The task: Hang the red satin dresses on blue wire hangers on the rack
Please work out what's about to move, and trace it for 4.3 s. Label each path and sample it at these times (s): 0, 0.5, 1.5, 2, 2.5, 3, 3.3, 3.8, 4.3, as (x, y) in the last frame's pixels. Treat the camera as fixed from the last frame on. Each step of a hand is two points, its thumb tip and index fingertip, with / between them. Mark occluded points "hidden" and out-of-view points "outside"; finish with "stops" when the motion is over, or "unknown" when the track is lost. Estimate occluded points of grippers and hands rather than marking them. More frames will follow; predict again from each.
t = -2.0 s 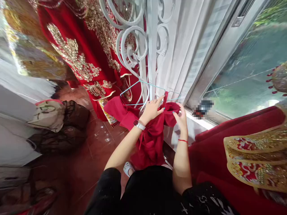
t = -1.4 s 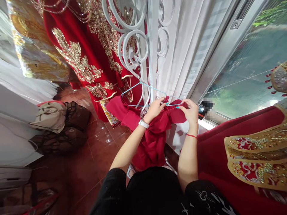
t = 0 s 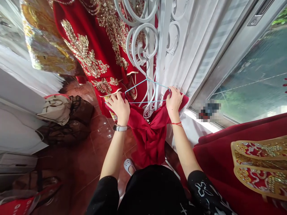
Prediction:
red satin dress: (149, 134) (149, 135) (150, 142) (152, 142) (154, 141) (157, 143) (155, 142) (155, 142) (153, 141)
blue wire hanger: (147, 92) (147, 93) (164, 90) (162, 88) (167, 86) (176, 89) (164, 102) (136, 102) (142, 99)
left hand: (125, 101)/(122, 94) (121, 99)/(121, 93) (137, 109)/(137, 108) (135, 109)/(130, 110) (135, 115)/(130, 117) (141, 105)/(141, 106) (131, 103)/(133, 104) (130, 95)/(129, 100) (121, 109)/(119, 111)
right hand: (172, 95)/(166, 88) (172, 93)/(167, 91) (183, 119)/(180, 119) (184, 122)/(185, 125) (184, 117)/(183, 115) (184, 118)/(181, 116) (183, 121)/(183, 117) (185, 121)/(185, 116) (188, 116)/(185, 112)

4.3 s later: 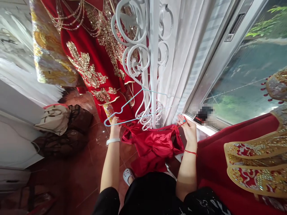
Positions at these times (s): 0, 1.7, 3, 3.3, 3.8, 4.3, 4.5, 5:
red satin dress: (150, 146) (150, 149) (143, 143) (147, 143) stops
blue wire hanger: (139, 106) (135, 101) (143, 103) stops
left hand: (119, 116)/(117, 118) (147, 116)/(145, 116) (108, 112)/(110, 111) (120, 109)/(121, 111) (125, 123)/(117, 113) (124, 141)/(126, 140) (119, 143)/(121, 140) (113, 135)/(114, 131)
right hand: (182, 120)/(180, 116) (154, 118)/(153, 118) (166, 98)/(168, 102) (166, 98)/(167, 101) (129, 118)/(127, 109) (132, 117)/(128, 116) (133, 118)/(128, 117) (135, 119)/(128, 117)

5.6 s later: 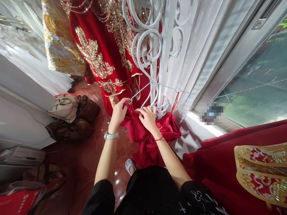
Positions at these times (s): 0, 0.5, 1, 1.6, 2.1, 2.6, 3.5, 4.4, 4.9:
red satin dress: (150, 140) (151, 135) (153, 136) (154, 137) (156, 135) (153, 134) (153, 134) (147, 130) (147, 129)
left hand: (127, 106)/(130, 101) (132, 103)/(133, 103) (131, 104)/(133, 103) (130, 103)/(132, 102) (129, 102)/(131, 102) (130, 100)/(132, 87) (125, 100)/(128, 89) (123, 114)/(122, 111) (133, 103)/(134, 97)
right hand: (140, 114)/(135, 111) (169, 116)/(172, 115) unknown

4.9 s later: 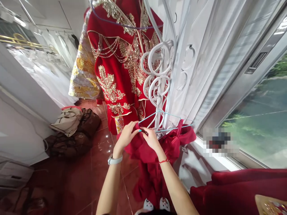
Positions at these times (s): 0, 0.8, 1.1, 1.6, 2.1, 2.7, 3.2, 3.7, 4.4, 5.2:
red satin dress: (152, 158) (163, 157) (163, 157) (164, 158) (158, 159) (157, 157) (155, 155) (157, 160) (156, 168) (166, 173)
blue wire hanger: (161, 122) (158, 120) (157, 119) (158, 119) (157, 119) (156, 120) (155, 122) (157, 125) (152, 124) (161, 122)
left hand: (140, 128)/(141, 122) (177, 130)/(176, 129) (175, 128)/(178, 125) (179, 131)/(180, 130) (137, 124)/(132, 115) (131, 127)/(132, 118) (116, 129)/(120, 123) (114, 137)/(114, 132) (122, 144)/(122, 140) (136, 147)/(134, 144)
right hand: (143, 133)/(138, 129) (199, 132)/(193, 134) (185, 125)/(180, 121) (202, 132)/(199, 128) (178, 125)/(178, 119) (183, 123)/(178, 119) (186, 120)/(182, 121) (194, 126)/(193, 129) (193, 136)/(192, 141) (195, 143)/(194, 142)

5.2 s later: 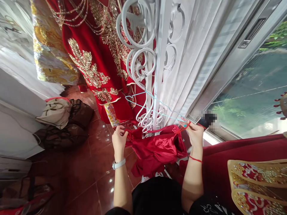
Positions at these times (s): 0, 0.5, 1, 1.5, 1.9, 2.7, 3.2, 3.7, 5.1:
red satin dress: (155, 152) (153, 153) (147, 153) (147, 148) (149, 145) (149, 145) (147, 146) (149, 142) (151, 140)
blue wire hanger: (150, 107) (140, 108) (140, 106) (147, 108) (146, 105) (148, 107) stops
left hand: (126, 132)/(125, 130) (126, 137)/(128, 139) (115, 134)/(115, 137) unknown
right hand: (182, 125)/(182, 123) (173, 119)/(171, 117) (164, 112)/(165, 109) (169, 101)/(169, 104) (159, 109)/(157, 105) (129, 120)/(126, 121) (130, 123)/(127, 123) (169, 120)/(168, 117) (174, 106)/(172, 99)

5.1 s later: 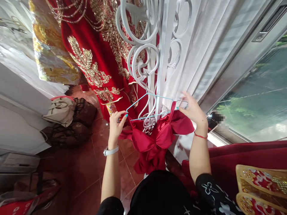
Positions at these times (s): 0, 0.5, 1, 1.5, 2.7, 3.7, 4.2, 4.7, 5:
blue wire hanger: (152, 106) (150, 106) (151, 105) (150, 105) (149, 104) (147, 105) (148, 107) stops
left hand: (126, 115)/(127, 113) (123, 124)/(117, 115) (125, 116)/(124, 117) (130, 115)/(129, 109) (167, 114)/(172, 114) (122, 111)/(122, 102) (113, 110)/(114, 105) (104, 119)/(107, 115) (104, 122)/(106, 117)
right hand: (178, 107)/(176, 99) (125, 119)/(124, 116) (128, 120)/(127, 117) (169, 114)/(163, 113) (178, 106)/(174, 100) (172, 109)/(168, 104) (180, 105)/(174, 100) (179, 105)/(172, 100) (180, 107)/(174, 106)

